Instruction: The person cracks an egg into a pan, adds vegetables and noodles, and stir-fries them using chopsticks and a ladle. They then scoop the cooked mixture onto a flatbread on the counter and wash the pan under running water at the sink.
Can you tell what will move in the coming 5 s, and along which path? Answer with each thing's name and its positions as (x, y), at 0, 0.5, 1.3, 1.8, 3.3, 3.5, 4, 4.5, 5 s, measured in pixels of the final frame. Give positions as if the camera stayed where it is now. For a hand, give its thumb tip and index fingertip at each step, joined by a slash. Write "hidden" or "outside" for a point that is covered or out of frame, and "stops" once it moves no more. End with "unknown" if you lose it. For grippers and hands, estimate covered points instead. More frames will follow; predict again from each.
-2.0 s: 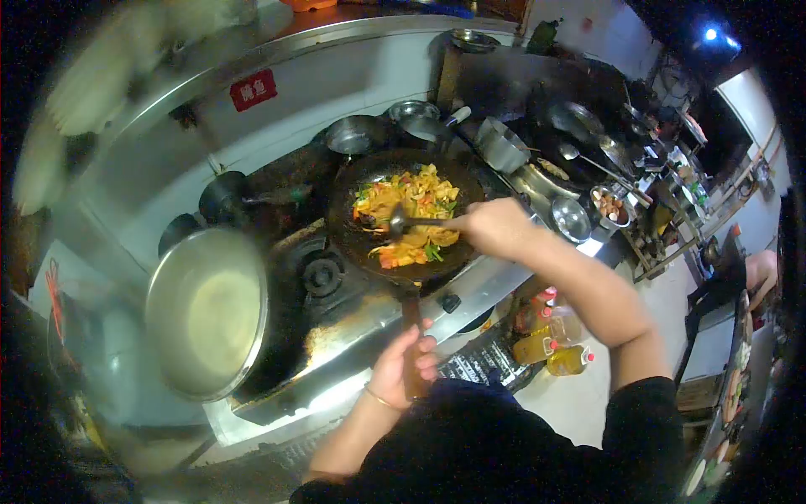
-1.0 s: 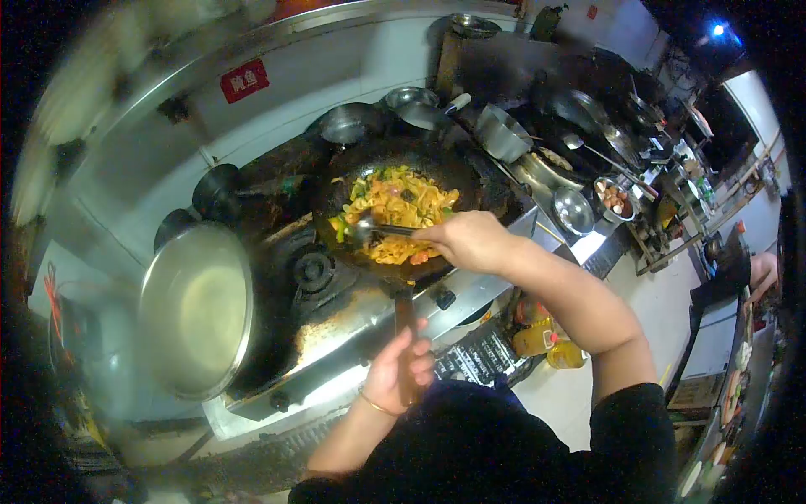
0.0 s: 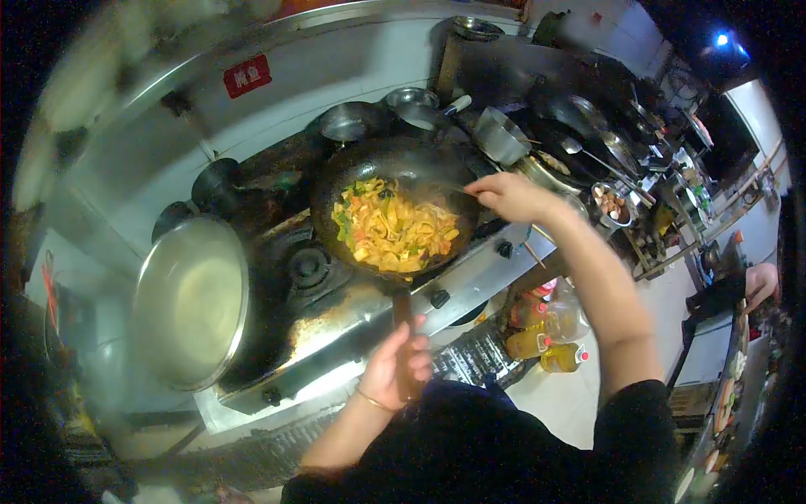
black wok with wooden handle: (395, 209) (398, 210) (393, 209) (399, 194) (390, 182) (395, 193) (394, 214) (394, 211) (420, 225)
long-handled metal ladle: (453, 190) (432, 202) (445, 201) (531, 205) (512, 180) (495, 187) (451, 230) (415, 225) (450, 254)
stir-fried noodles with egg and vegetables: (395, 229) (395, 224) (389, 216) (397, 213) (394, 126) (397, 170) (387, 210) (403, 222) (416, 227)
left hand: (401, 327)/(419, 321) (403, 324)/(421, 319) (398, 324)/(414, 318) (370, 338)/(384, 318) (384, 339)/(391, 317) (380, 340)/(389, 321) (375, 346)/(387, 329) (371, 336)/(386, 322) (345, 350)/(377, 334)
right hand: (481, 204)/(467, 197) (470, 221)/(456, 211) (473, 212)/(461, 201) (553, 265)/(547, 243) (521, 248)/(524, 221) (510, 254)/(513, 228) (494, 269)/(487, 246) (447, 253)/(438, 244) (491, 295)/(499, 270)

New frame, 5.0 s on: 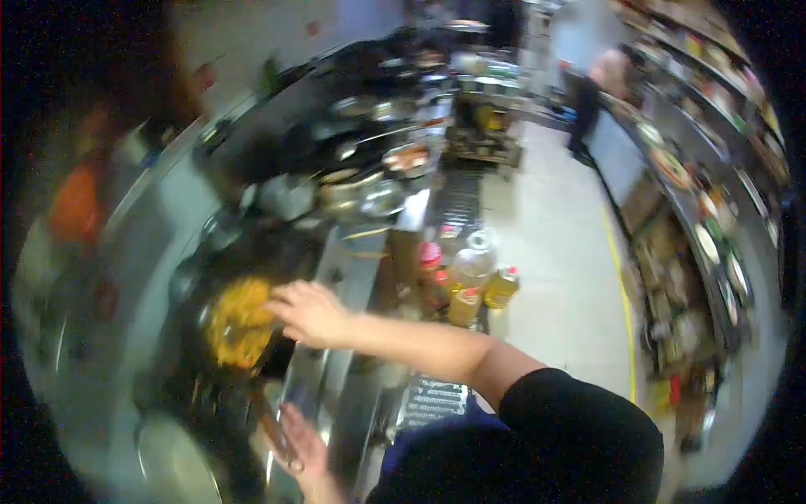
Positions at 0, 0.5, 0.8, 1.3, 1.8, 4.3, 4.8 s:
long-handled metal ladle: (256, 324) (275, 333) (275, 333) hidden hidden hidden hidden
left hand: (267, 433)/(280, 408) (359, 438)/(360, 432) (400, 432)/(408, 422) (502, 444)/(509, 407) (469, 470)/(414, 369) unknown
right hand: (296, 327)/(284, 307) (563, 394)/(567, 398) (597, 418)/(597, 426) (576, 429)/(580, 427) (602, 414)/(609, 408) unknown

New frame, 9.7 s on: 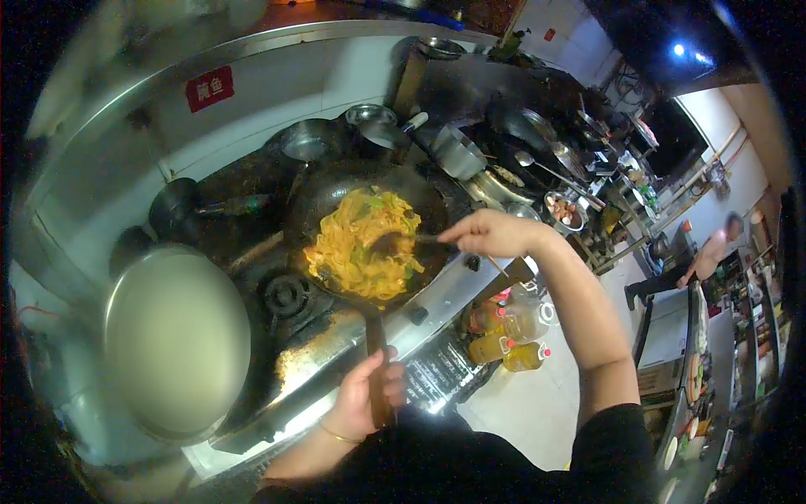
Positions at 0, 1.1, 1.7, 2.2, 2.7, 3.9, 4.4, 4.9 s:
long-handled metal ladle: (418, 239) (398, 223) (450, 233) (447, 276) (430, 240) (431, 275) stops
stir-fried noodles with egg and vegetables: (365, 243) (360, 244) (369, 240) (364, 233) (355, 229) stops
left hand: (378, 353)/(391, 355) (373, 352)/(388, 356) (373, 352)/(388, 355) (365, 357)/(387, 353) (359, 366)/(384, 359) (307, 365)/(327, 393) (359, 372)/(385, 378) (381, 363)/(413, 355)
right hand: (462, 248)/(444, 243) (418, 229)/(406, 219) (498, 260)/(478, 244) (479, 280)/(459, 272) (461, 261)/(453, 251) (441, 341)/(439, 345) (429, 335)/(429, 316) (428, 332)/(432, 320)

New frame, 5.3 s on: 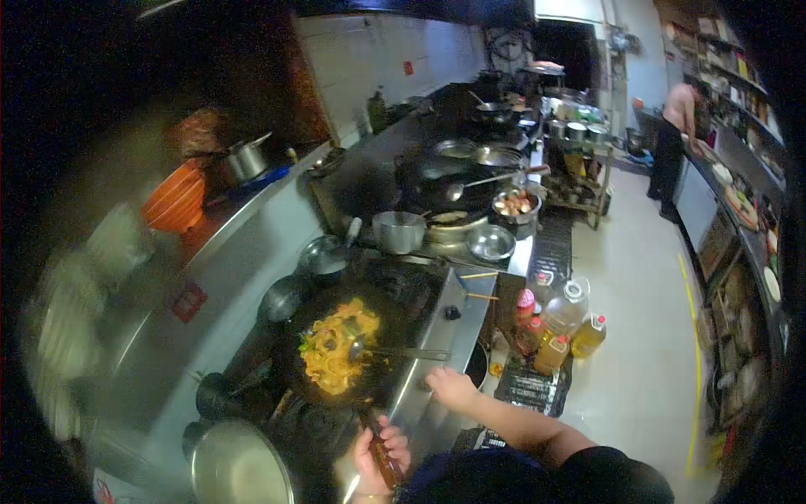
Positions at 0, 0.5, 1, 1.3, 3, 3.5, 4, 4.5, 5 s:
black wok with wooden handle: (345, 344) (348, 345) (346, 341) (347, 344) hidden (694, 333) (739, 304) (768, 268) (766, 257)
long-handled metal ladle: (397, 353) (397, 353) (397, 353) (397, 353) hidden (717, 443) (742, 382) hidden hidden
stir-fried noodles with egg and vegetables: (338, 344) (338, 344) (338, 344) (338, 344) hidden (709, 325) (748, 288) (779, 249) (775, 258)

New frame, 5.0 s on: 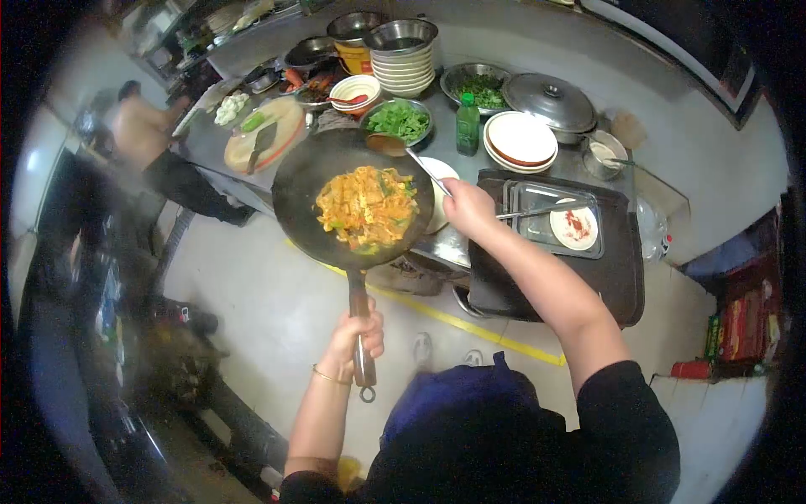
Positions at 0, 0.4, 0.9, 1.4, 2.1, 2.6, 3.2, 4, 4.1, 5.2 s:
black wok with wooden handle: (353, 199) (341, 154) (361, 144) (362, 139) (358, 137) (364, 133) (361, 132) (352, 134) (345, 133) (241, 437)
long-handled metal ladle: (421, 165) (409, 153) (420, 150) (436, 159) (455, 186) (423, 168) (410, 179) (427, 184) (435, 185) (268, 274)
stir-fried noodles with egg and vegetables: (366, 208) (362, 173) (389, 174) (398, 181) (405, 185) (410, 193) stops
left hand: (373, 324)/(370, 309) (360, 273)/(352, 259) (373, 256)/(370, 245) (376, 254)/(371, 242) (371, 252)/(367, 240) (370, 249)/(365, 237) (365, 245)/(365, 230) (356, 249)/(354, 237) (355, 247)/(352, 234) (277, 450)/(280, 451)
right hand: (451, 198)/(445, 184) (429, 177)/(423, 171) (440, 177)/(436, 173) (458, 190)/(452, 183) (483, 218)/(477, 205) (450, 201)/(437, 182) (442, 221)/(429, 202) (457, 223)/(443, 206) (465, 225)/(451, 209) (306, 278)/(304, 279)

